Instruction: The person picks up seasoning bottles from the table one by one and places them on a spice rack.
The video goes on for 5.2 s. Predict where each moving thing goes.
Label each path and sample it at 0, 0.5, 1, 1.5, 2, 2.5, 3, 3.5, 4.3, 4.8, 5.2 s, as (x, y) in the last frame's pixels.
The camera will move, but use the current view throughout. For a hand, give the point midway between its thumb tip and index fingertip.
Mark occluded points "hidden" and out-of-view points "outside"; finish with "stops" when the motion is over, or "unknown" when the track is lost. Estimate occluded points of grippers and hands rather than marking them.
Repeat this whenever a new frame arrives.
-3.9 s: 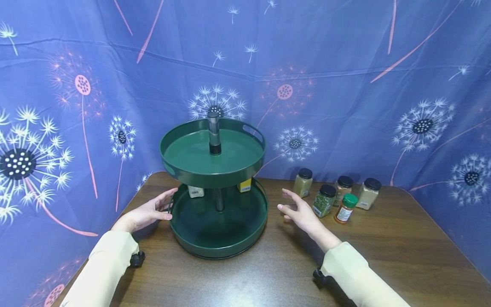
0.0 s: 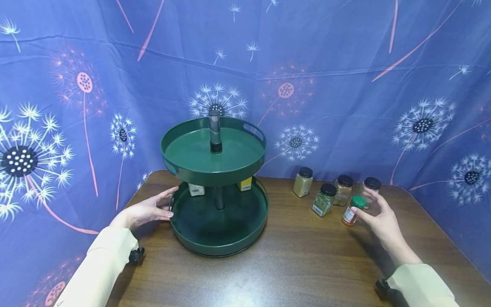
small orange seasoning bottle with green cap: (354, 211) (354, 210) (353, 210) (355, 210) (358, 205) (352, 194) (333, 186) (315, 178) (287, 172) (269, 174) (261, 178)
right hand: (367, 199) (365, 203) (363, 206) (365, 206) (368, 200) (363, 189) (342, 178) (322, 169) (292, 165) (273, 168) (265, 170)

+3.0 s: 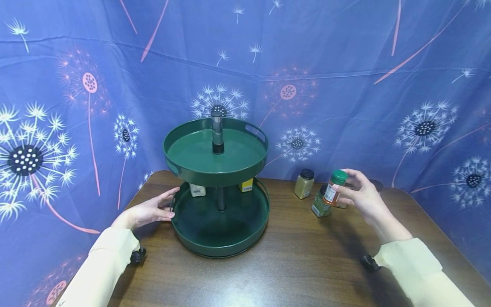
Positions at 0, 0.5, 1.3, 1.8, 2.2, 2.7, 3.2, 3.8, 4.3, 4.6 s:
small orange seasoning bottle with green cap: (335, 188) (317, 179) (288, 174) (270, 175) (263, 179) (258, 184) (254, 187) stops
right hand: (344, 180) (323, 170) (293, 167) (275, 169) (267, 171) (263, 177) (257, 182) (260, 183) (260, 181) (263, 177)

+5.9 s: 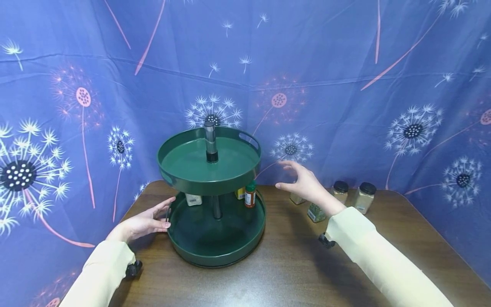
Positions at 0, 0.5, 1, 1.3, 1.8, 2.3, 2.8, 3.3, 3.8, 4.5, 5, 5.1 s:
black-lidded jar of green herbs: (317, 211) (317, 211) (317, 211) (317, 211) (317, 211) (317, 211) (318, 205) (318, 205) (318, 204) (313, 197) (305, 189) (302, 188)
right hand: (283, 174) (300, 178) (318, 181) (325, 184) (334, 186) (330, 192) (327, 199) (328, 200) (327, 200) (323, 192) (315, 183) (312, 181)

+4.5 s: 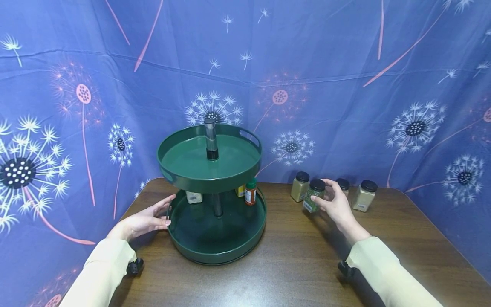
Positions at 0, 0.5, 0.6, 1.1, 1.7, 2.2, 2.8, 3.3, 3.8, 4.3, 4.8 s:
black-lidded jar of green herbs: (314, 195) (306, 187) (304, 187) (294, 181) (281, 182) (270, 185) (258, 191) (254, 197) (254, 202) stops
right hand: (323, 190) (315, 181) (313, 179) (301, 174) (289, 175) (277, 177) (265, 184) (260, 191) (260, 196) stops

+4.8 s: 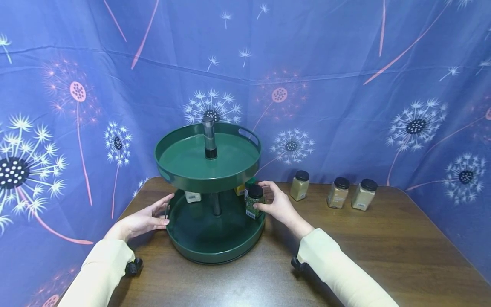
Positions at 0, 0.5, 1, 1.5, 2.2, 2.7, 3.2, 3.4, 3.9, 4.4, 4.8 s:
right hand: (261, 195) (266, 191) (277, 182) (289, 175) (302, 172) (306, 173) (307, 176) (306, 176) (307, 180) stops

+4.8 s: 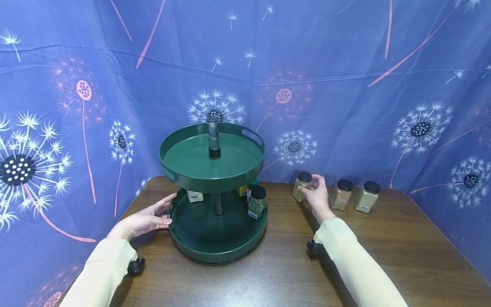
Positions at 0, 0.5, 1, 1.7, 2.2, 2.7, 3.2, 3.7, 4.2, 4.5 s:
black-lidded jar of olive-tan powder: (302, 187) (303, 187) (304, 185) (299, 178) (295, 177) (291, 178) (283, 185) (273, 191) (264, 201) (259, 206)
right hand: (311, 183) (313, 183) (314, 179) (310, 172) (306, 170) (301, 171) (292, 178) (282, 185) (271, 195) (266, 201)

